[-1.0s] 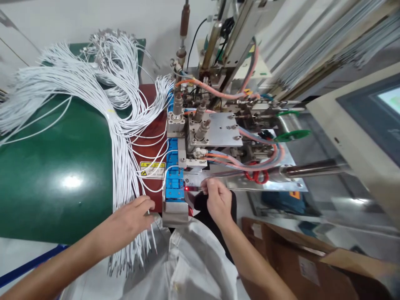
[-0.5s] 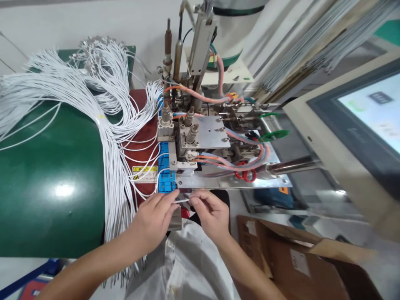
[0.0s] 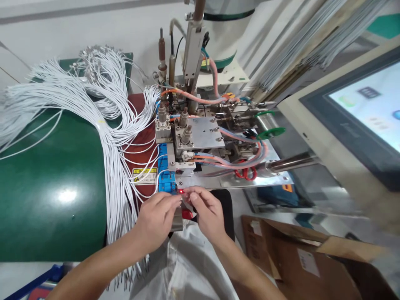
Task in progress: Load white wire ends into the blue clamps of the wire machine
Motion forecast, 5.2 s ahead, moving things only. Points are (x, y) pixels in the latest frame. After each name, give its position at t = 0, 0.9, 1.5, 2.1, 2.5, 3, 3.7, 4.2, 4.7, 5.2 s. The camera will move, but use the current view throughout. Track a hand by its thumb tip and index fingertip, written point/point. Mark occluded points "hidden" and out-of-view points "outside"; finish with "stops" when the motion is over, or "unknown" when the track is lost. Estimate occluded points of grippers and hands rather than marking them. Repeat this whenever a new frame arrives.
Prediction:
white wire: (176, 197) (173, 200) (173, 196) (172, 195) (172, 197) (169, 188) (168, 188) (163, 179) (163, 172) (163, 172)
white wire: hidden hidden hidden hidden hidden hidden hidden hidden (141, 219) (177, 205)
left hand: (173, 202)/(180, 198) (171, 203)/(177, 207) (170, 200)/(175, 201) (167, 197)/(173, 200) (169, 200)/(173, 195) (159, 191)/(165, 189) (156, 192)/(162, 191) (152, 195)/(161, 186) (144, 230)/(145, 232) (164, 209)/(169, 206)
right hand: (189, 194)/(184, 194) (179, 198)/(180, 204) (180, 196)/(178, 198) (180, 194)/(178, 198) (182, 194)/(180, 199) (181, 188)/(179, 192) (180, 182)/(181, 193) (197, 175)/(193, 187) (202, 181)/(197, 195) (200, 199)/(189, 199)

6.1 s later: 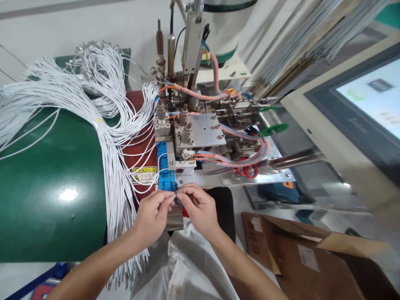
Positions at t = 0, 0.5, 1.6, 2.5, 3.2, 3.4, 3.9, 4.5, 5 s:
white wire: (174, 197) (173, 195) (172, 195) (171, 188) (170, 187) (169, 187) (169, 187) (163, 172) (163, 170)
left hand: (169, 197)/(174, 198) (171, 199)/(174, 199) (169, 199)/(173, 187) (160, 193)/(168, 190) (153, 200)/(163, 193) (154, 198)/(163, 193) (160, 194)/(165, 193) (155, 196)/(162, 185) (143, 230)/(137, 238)
right hand: (179, 193)/(178, 197) (179, 194)/(179, 199) (179, 193)/(177, 198) (182, 189)/(180, 192) (181, 187)/(181, 192) (180, 183)/(180, 190) (179, 181)/(184, 193) (206, 177)/(200, 191) (205, 180)/(201, 194)

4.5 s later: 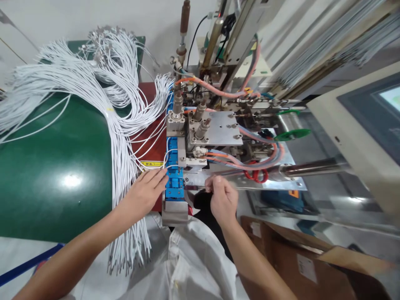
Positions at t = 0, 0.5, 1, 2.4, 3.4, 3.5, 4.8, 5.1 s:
white wire: hidden (146, 212) (190, 198) (183, 198) (181, 194) (182, 193) (177, 186) (177, 183)
left hand: (161, 190)/(168, 180) (147, 223)/(141, 230) (174, 202)/(179, 196) (179, 198)/(186, 200) (177, 195)/(180, 198) (176, 195)/(180, 198) (169, 191)/(175, 186) (166, 185)/(170, 188)
right hand: (217, 176)/(208, 190) (216, 179)/(209, 193) (214, 197)/(203, 195) (189, 195)/(186, 201) (186, 194)/(185, 197) (187, 192)/(185, 197) (189, 184)/(188, 189) (188, 183)/(187, 188)

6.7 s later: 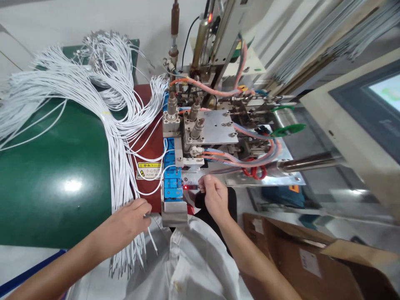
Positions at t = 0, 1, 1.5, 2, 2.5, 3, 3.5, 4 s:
white wire: (148, 215) (185, 194) (184, 194) (183, 192) (180, 208) (180, 192) stops
left hand: (149, 224)/(147, 228) (182, 197)/(187, 197) (180, 196)/(185, 197) (180, 196)/(183, 195) (176, 206)/(181, 213) (177, 194)/(181, 190) (178, 195)/(181, 189) (178, 194)/(179, 185)
right hand: (207, 175)/(200, 188) (196, 192)/(191, 190) (192, 193)/(188, 194) (190, 190)/(188, 196) (185, 204)/(187, 210) (188, 190)/(186, 192) stops

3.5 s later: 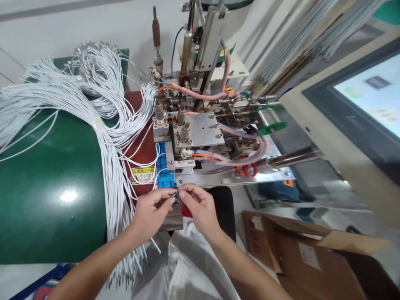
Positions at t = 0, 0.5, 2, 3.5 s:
white wire: (173, 196) (172, 195) (168, 188) (160, 173)
left hand: (171, 199)/(175, 192) (171, 197)/(172, 188) (157, 191)/(163, 192) (158, 178)/(152, 160)
right hand: (179, 193)/(180, 195) (180, 193)/(179, 198) (179, 182)/(182, 194) (196, 177)/(194, 190)

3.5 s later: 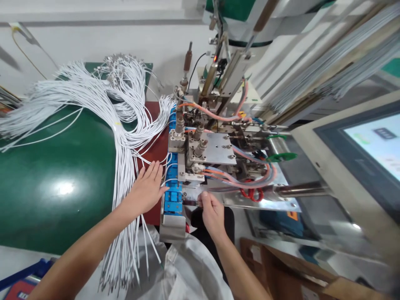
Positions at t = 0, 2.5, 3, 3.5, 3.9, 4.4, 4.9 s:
white wire: hidden hidden hidden hidden hidden (142, 202) (157, 224)
bunch of white wires with metal connectors: (154, 127) (152, 106) (104, 92) (120, 109) (121, 102) stops
left hand: (166, 186)/(162, 167) (161, 97)/(158, 97) (108, 82)/(95, 76) (133, 100)/(117, 92) (135, 175)/(110, 156) (123, 184)/(112, 161) (160, 230)/(160, 228)

